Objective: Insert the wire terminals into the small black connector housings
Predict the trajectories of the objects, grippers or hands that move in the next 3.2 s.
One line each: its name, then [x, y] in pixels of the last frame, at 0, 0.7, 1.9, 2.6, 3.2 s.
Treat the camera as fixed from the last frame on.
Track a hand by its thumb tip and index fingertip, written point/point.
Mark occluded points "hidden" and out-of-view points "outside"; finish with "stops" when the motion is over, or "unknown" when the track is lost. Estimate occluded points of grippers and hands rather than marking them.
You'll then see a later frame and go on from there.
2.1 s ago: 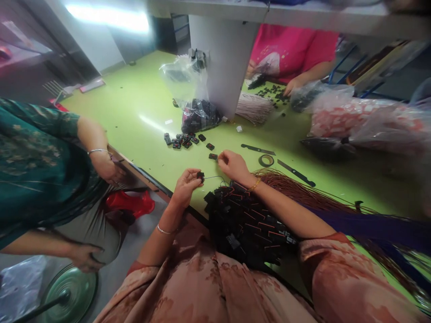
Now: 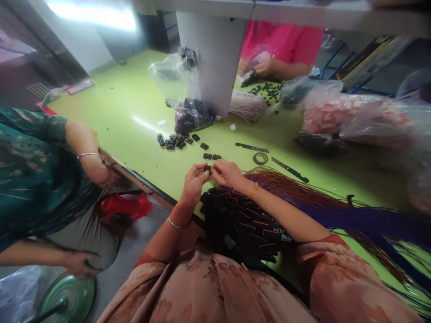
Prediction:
right hand: [213, 172]/[214, 175] [226, 158]/[227, 160] [218, 170]/[219, 173] stops

